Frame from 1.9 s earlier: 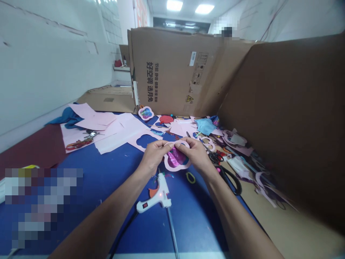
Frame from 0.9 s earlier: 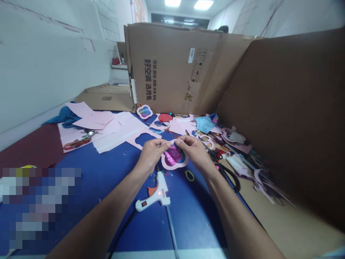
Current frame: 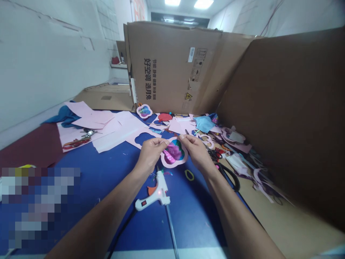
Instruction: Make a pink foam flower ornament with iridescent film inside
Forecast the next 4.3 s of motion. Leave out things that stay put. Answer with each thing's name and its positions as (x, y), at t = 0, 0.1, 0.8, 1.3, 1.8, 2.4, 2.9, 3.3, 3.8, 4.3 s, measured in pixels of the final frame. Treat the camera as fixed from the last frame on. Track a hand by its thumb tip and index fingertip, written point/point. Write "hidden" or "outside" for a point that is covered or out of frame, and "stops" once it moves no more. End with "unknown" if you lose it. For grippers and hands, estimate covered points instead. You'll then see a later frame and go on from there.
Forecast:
pink foam flower with iridescent film: (174, 152) (173, 151) (166, 144) (169, 146) (174, 152) (179, 151) (179, 148) stops
pink foam flower outline ring: (174, 153) (174, 152) (167, 148) (170, 148) (174, 153) (179, 152) (181, 149) stops
left hand: (171, 140)/(170, 145) (170, 140)/(169, 144) (163, 133)/(160, 138) (167, 136)/(164, 141) (172, 141)/(170, 145) (178, 145)/(176, 149) (171, 137)/(171, 145) (172, 141)/(172, 145) (177, 145)/(174, 148) (179, 147)/(173, 148)
right hand: (178, 135)/(179, 144) (180, 134)/(180, 145) (175, 141)/(179, 149) (172, 144)/(173, 145) (172, 143)/(174, 143) (178, 139)/(179, 141) (181, 136)/(182, 139) stops

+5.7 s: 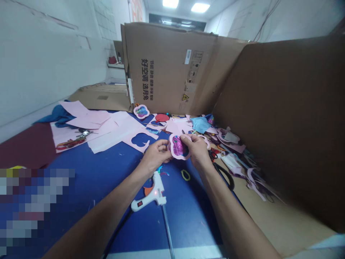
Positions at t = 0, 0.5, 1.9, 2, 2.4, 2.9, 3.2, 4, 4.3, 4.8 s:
pink foam flower with iridescent film: (178, 146) (170, 150) (164, 149) (163, 148) (157, 144) (151, 139) (149, 138) (120, 180) (119, 183) (124, 183)
pink foam flower outline ring: (180, 147) (173, 151) (170, 158) (172, 160) stops
left hand: (179, 153)/(173, 145) (176, 148)/(172, 148) (170, 148)/(165, 148) (166, 146)/(163, 145) (160, 142)/(157, 142) (155, 137)/(151, 138) (153, 137)/(149, 138) (125, 177)/(120, 174) (123, 180)/(118, 178) (100, 191)/(113, 185)
right hand: (180, 135)/(180, 137) (171, 139)/(172, 141) (170, 140)/(172, 141) (171, 142)/(173, 142) (183, 140)/(183, 139) (177, 144)/(177, 141) (169, 143)/(170, 137) (112, 180)/(113, 165) (114, 179)/(112, 169) (125, 175)/(117, 168)

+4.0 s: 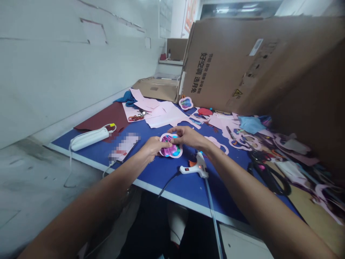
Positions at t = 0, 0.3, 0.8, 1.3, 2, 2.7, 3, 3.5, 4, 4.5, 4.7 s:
left hand: (176, 144)/(170, 143) (173, 147)/(168, 146) (159, 148)/(166, 148) (161, 155)/(173, 154) (162, 155)/(175, 154) (167, 155)/(174, 156) (168, 155)/(174, 155) (169, 153)/(172, 155) stops
right hand: (168, 143)/(167, 134) (167, 144)/(164, 138) (171, 145)/(166, 140) (172, 145)/(166, 140) (181, 138)/(177, 133) (182, 155)/(177, 154) (184, 152)/(179, 151) (178, 155)/(175, 154) (177, 150)/(176, 152) (190, 140)/(187, 141) (203, 144)/(200, 144)

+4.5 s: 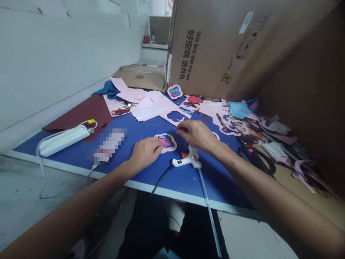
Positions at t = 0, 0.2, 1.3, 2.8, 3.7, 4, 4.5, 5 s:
white hot glue gun: (191, 158) (191, 158) (191, 158) (209, 154) (220, 151) (214, 148) (187, 146) (180, 146)
right hand: (180, 132)/(177, 133) (194, 134)/(191, 135) (168, 144)/(165, 147) (204, 167)/(201, 168) (228, 155)/(212, 158) (210, 154)/(205, 160) (186, 155)/(186, 155) (181, 155)/(186, 162)

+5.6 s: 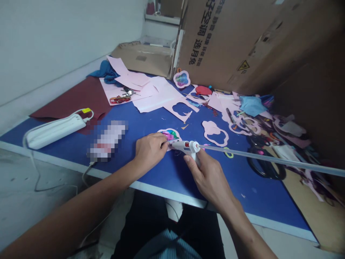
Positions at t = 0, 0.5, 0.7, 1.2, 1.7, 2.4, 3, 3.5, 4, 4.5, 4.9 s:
white hot glue gun: (188, 147) (187, 147) (187, 147) (190, 147) (194, 148) (196, 143) (205, 147) (218, 150) stops
right hand: (187, 156)/(193, 164) (187, 156)/(192, 164) (187, 156)/(193, 165) (189, 156)/(192, 163) (192, 156)/(193, 159) (193, 151)/(193, 151) (201, 155)/(199, 152) (220, 152)/(211, 153) (197, 168)/(188, 152) (174, 152)/(172, 139) (174, 153)/(173, 139)

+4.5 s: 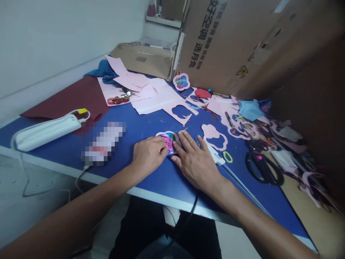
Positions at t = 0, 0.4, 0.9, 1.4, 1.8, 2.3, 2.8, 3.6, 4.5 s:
pink foam flower with iridescent film: (168, 142) (169, 142) (169, 142) (169, 141) (170, 142) (169, 142) (168, 141) (167, 143) (213, 120)
left hand: (164, 147)/(167, 149) (164, 147)/(167, 149) (164, 147)/(167, 149) (165, 148)/(170, 147) (169, 153)/(172, 148) (166, 161)/(169, 147) (165, 161)/(169, 148) (166, 133)/(167, 132) (218, 104)/(208, 95)
right hand: (173, 156)/(171, 142) (173, 157)/(172, 142) (172, 158)/(172, 145) (172, 160)/(171, 146) (175, 157)/(175, 145) (174, 157)/(174, 146) (176, 148)/(175, 137) (208, 139)/(202, 130) (219, 114)/(218, 119)

